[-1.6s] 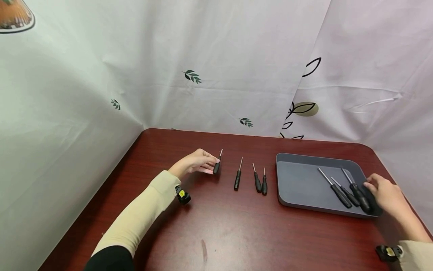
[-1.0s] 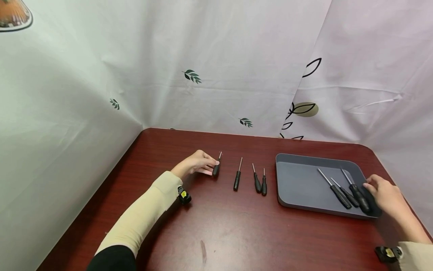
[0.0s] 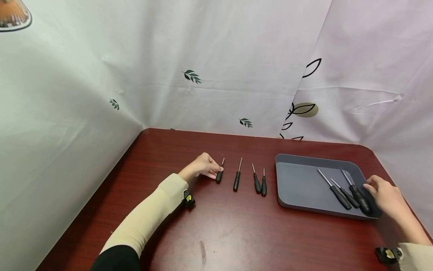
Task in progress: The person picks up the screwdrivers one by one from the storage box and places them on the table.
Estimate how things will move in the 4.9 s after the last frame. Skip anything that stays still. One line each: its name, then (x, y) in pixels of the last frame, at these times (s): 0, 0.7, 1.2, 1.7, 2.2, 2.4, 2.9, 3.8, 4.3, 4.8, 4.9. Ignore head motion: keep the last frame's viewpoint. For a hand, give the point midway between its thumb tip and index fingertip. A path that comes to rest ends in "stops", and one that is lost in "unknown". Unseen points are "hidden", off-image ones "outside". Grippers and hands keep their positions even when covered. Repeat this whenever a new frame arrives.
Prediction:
left hand: (218, 172) (219, 173) (218, 172) (217, 170) (230, 166) (236, 166) (255, 166) (302, 176) (315, 182) (322, 182) (324, 182)

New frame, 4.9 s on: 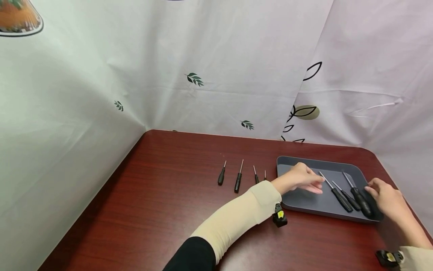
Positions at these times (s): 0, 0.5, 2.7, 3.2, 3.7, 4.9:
left hand: (325, 184) (335, 190) unknown

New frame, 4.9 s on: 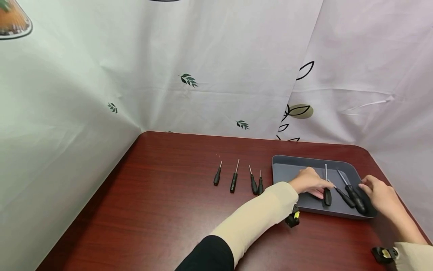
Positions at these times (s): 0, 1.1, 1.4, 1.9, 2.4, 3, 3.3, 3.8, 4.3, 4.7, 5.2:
longer black-handled screwdriver: (327, 188) (329, 188) (328, 188) (319, 184) (315, 183) (311, 182) (307, 181) (298, 178) (288, 174) (281, 173) (273, 171)
left hand: (330, 189) (333, 190) (330, 190) (322, 188) (319, 186) (314, 186) (310, 185) (301, 182) (290, 177) (283, 177) (274, 175)

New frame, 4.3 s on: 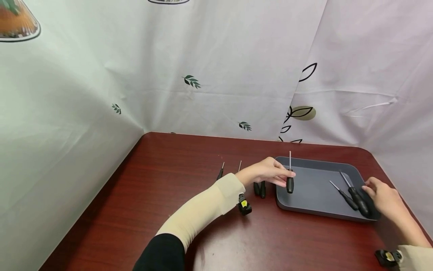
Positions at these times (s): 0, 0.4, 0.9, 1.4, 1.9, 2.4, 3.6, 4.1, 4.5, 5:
longer black-handled screwdriver: (290, 175) (284, 175) (275, 173) (261, 170) (255, 168) (245, 166) (222, 164) (213, 164) (209, 164) (207, 165)
left hand: (292, 179) (286, 178) (277, 176) (262, 173) (255, 170) (242, 169) (219, 167) (210, 167) (207, 167) (204, 168)

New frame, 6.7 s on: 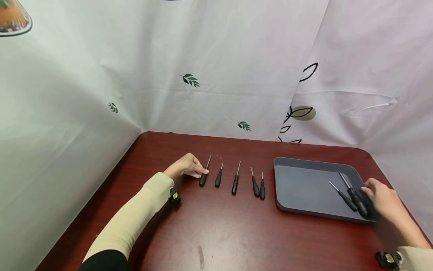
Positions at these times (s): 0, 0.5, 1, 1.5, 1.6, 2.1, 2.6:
left hand: (202, 174) (201, 175) (200, 174) (201, 169) (203, 168) (222, 163) (244, 166)

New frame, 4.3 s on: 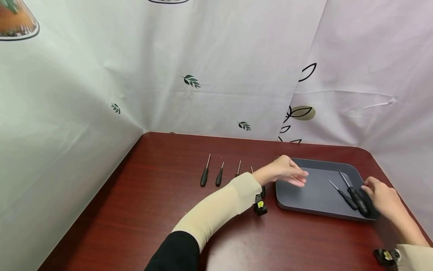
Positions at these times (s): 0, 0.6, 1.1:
left hand: (307, 178) (318, 178) (324, 180)

